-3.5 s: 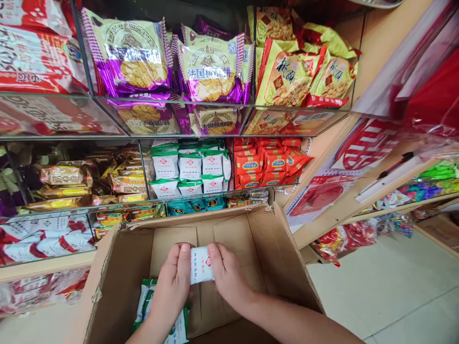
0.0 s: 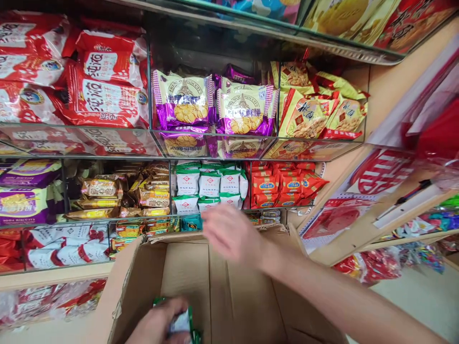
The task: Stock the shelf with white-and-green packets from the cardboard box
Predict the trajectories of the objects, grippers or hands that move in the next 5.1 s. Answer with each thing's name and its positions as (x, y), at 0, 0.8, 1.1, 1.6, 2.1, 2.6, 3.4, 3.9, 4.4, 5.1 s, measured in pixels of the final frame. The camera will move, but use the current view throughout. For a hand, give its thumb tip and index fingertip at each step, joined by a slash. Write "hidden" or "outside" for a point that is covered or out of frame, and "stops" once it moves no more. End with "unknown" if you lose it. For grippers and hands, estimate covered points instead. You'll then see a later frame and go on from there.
white-and-green snack packet: (181, 322) (219, 279) (219, 273) (219, 259) (216, 261) (232, 186) hidden hidden hidden hidden
white-and-green snack packet: hidden hidden hidden hidden hidden (168, 313) (168, 313) (168, 313) (168, 313) (198, 296)
left hand: (181, 335)/(190, 318) (206, 257)/(209, 278) (209, 252)/(202, 277) (217, 258)/(202, 234) (217, 266)/(208, 257) (234, 282)/(229, 278) (227, 309)/(230, 313) (230, 323)/(236, 313) (217, 332)/(223, 308) (197, 303)/(201, 288)
right hand: (204, 236)/(201, 234) (237, 256)/(233, 273) (224, 265)/(218, 263) (244, 282)/(231, 266) (236, 267)/(239, 249) (244, 198)/(234, 190) (234, 162)/(229, 166) (230, 160)/(225, 161) (213, 154)/(213, 156) (218, 300)/(218, 265)

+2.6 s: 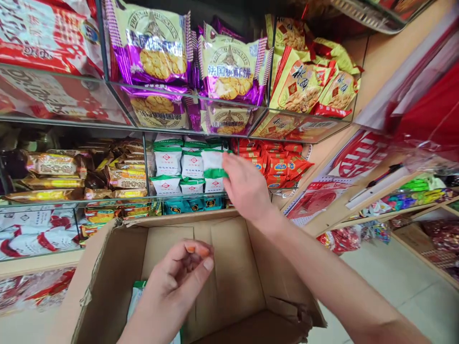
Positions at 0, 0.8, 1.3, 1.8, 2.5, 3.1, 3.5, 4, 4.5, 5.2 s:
white-and-green snack packet: (137, 299) (137, 299) (137, 299) (137, 299) (177, 279) (207, 251) (205, 252) (195, 256) (212, 144) (216, 143)
left hand: (214, 262)/(209, 259) (208, 288)/(210, 292) (210, 300)/(217, 291) (197, 309)/(205, 287) (178, 285)/(182, 271) (192, 237)/(198, 230) (205, 249)/(188, 225) (189, 241)/(183, 225) (190, 267)/(191, 256) (190, 296)/(196, 281)
right hand: (227, 177)/(217, 168) (219, 141)/(214, 147) (214, 139)/(210, 141) (195, 132)/(196, 135) (199, 281)/(200, 247) (215, 264)/(203, 256) (213, 250)/(213, 242) (207, 280)/(199, 269) (214, 153)/(211, 149) (194, 147)/(210, 144)

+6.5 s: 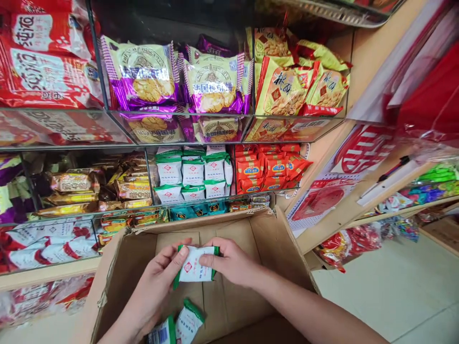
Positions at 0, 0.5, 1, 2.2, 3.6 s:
white-and-green snack packet: (196, 264) (186, 277) (181, 297) (192, 300) (169, 220)
left hand: (189, 245)/(190, 243) (189, 263)/(186, 252) (189, 279)/(192, 267) (198, 283)/(199, 275) (176, 208)/(181, 197)
right hand: (200, 258)/(203, 258) (198, 207)/(199, 211) (195, 149)/(188, 149) (172, 148)/(178, 146) (184, 147)/(179, 142)

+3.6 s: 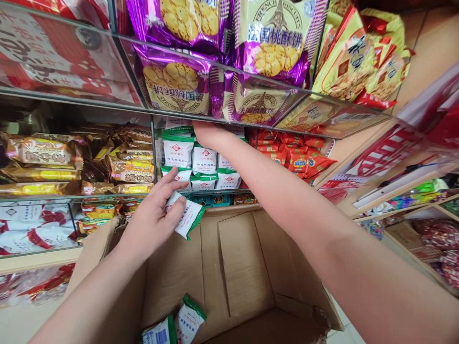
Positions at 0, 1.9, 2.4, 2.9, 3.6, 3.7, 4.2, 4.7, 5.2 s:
white-and-green snack packet: (185, 214) (210, 133) hidden hidden hidden hidden hidden hidden hidden
left hand: (187, 199)/(191, 185) (209, 125)/(206, 128) (216, 105)/(212, 103) unknown
right hand: (194, 126)/(187, 120) (225, 264)/(225, 268) (218, 296)/(213, 294) (214, 309)/(204, 307) (210, 319)/(201, 312) (209, 320)/(200, 314) (206, 329)/(197, 321) (206, 333)/(201, 326) (182, 335)/(181, 303)

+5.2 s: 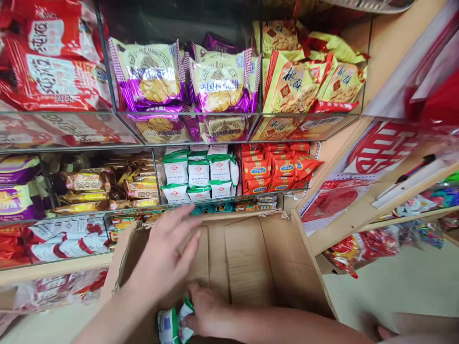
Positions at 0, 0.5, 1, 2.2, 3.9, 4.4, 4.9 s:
white-and-green snack packet: (186, 315) (211, 263) (221, 255) (200, 153) hidden (199, 153) (199, 153)
left hand: (197, 233)/(202, 221) (201, 254)/(203, 242) (210, 248)/(207, 243) (204, 157)/(195, 153) (200, 160)/(192, 155) (201, 203)/(204, 188) (164, 310)/(166, 275)
right hand: (187, 328)/(189, 301) (217, 254)/(214, 252) (230, 239)/(221, 246) (215, 285)/(216, 285) unknown

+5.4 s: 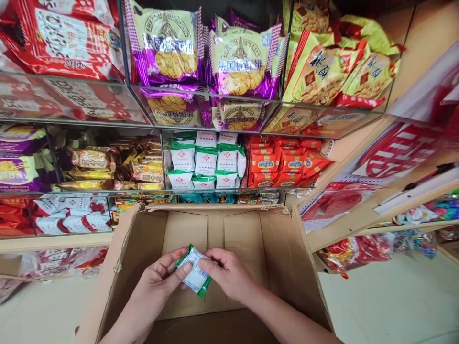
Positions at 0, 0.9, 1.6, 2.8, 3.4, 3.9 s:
white-and-green snack packet: (194, 271) (205, 261) (201, 272) hidden hidden hidden
left hand: (192, 264)/(193, 253) (208, 265)/(192, 232) (202, 269)/(199, 264) (196, 137)/(193, 132) (209, 137)/(198, 130) (210, 149)/(202, 134)
right hand: (201, 263)/(201, 273) (215, 251)/(212, 252) (207, 274)/(213, 269) (210, 290)/(208, 289) (210, 303)/(203, 301) (217, 294)/(211, 289)

